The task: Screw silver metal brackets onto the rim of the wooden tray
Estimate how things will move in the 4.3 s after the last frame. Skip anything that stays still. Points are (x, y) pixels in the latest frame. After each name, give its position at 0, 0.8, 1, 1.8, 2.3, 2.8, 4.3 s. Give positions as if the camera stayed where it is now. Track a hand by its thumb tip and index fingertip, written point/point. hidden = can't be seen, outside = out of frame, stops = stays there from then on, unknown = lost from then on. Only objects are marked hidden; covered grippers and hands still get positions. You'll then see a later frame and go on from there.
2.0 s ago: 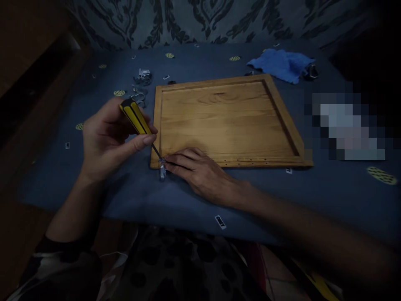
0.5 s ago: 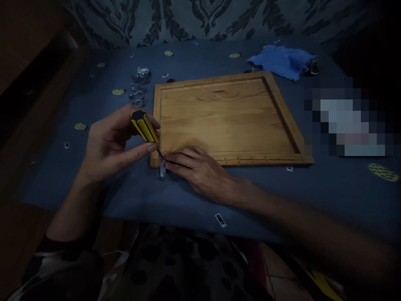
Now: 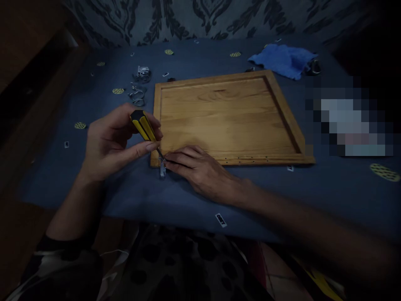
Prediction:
left hand: (161, 148)/(160, 121) (164, 146)/(147, 119) (164, 148)/(148, 120) (157, 143)/(162, 113) (160, 142)/(150, 118) (164, 151)/(149, 119) (164, 140)/(155, 121)

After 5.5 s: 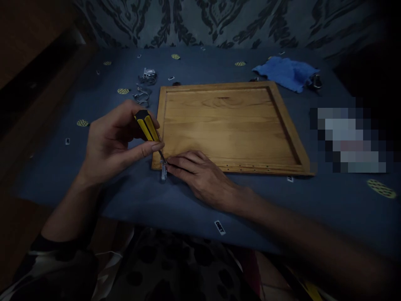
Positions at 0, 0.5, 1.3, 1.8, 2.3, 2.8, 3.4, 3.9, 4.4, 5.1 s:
left hand: (165, 147)/(157, 130) (166, 145)/(156, 128) (168, 141)/(148, 128) (165, 147)/(155, 127) (169, 144)/(152, 127) (168, 143)/(153, 130) (169, 145)/(154, 133) (167, 150)/(158, 127) (168, 153)/(159, 130) (162, 148)/(163, 130)

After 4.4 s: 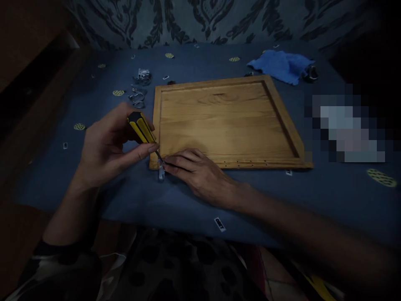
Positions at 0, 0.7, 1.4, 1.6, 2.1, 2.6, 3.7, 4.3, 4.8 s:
yellow and black screwdriver: (145, 135) (144, 134) (141, 130) (142, 130) (146, 145) (146, 137) (149, 136) (149, 136) (146, 135)
left hand: (164, 153)/(153, 130) (157, 148)/(156, 129) (162, 142)/(148, 126) (164, 145)/(149, 127) (164, 157)/(153, 140) (159, 152)/(158, 137) (159, 151)/(165, 131) (159, 151)/(166, 134) (157, 147)/(161, 127)

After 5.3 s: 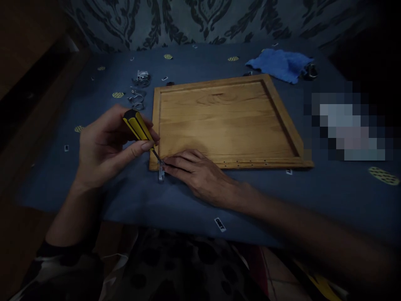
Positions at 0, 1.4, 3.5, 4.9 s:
yellow and black screwdriver: (142, 132) (148, 138) (155, 137) (139, 133)
left hand: (156, 145)/(154, 124) (157, 150)/(159, 137) (164, 144)/(165, 131) (156, 145)/(149, 125)
right hand: (178, 173)/(160, 170) (178, 174)/(158, 170) (171, 177)/(159, 168) (178, 174)/(158, 169)

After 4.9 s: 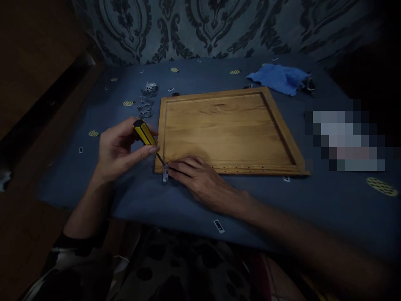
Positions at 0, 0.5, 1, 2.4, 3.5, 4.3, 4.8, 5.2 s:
yellow and black screwdriver: (148, 140) (152, 141) (157, 146) (134, 132) (152, 143) (156, 144) stops
left hand: (162, 151)/(157, 134) (165, 154)/(160, 138) (165, 157)/(166, 144) (149, 142)/(143, 125) (163, 161)/(162, 139) (165, 157)/(165, 141) (166, 154)/(164, 132) (165, 156)/(162, 140)

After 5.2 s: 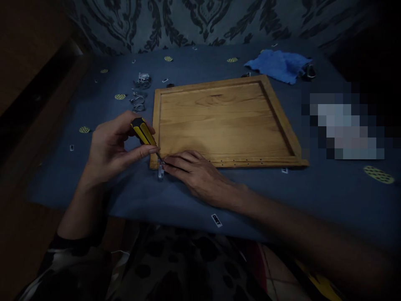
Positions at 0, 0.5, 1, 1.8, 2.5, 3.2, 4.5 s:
yellow and black screwdriver: (147, 137) (147, 138) (133, 129) (140, 135) (146, 137) (134, 122) (175, 131)
left hand: (158, 151)/(154, 133) (157, 153)/(155, 134) (154, 142)/(141, 121) (156, 149)/(148, 129) (157, 148)/(149, 135) (154, 130)/(135, 116) (125, 123)/(124, 125)

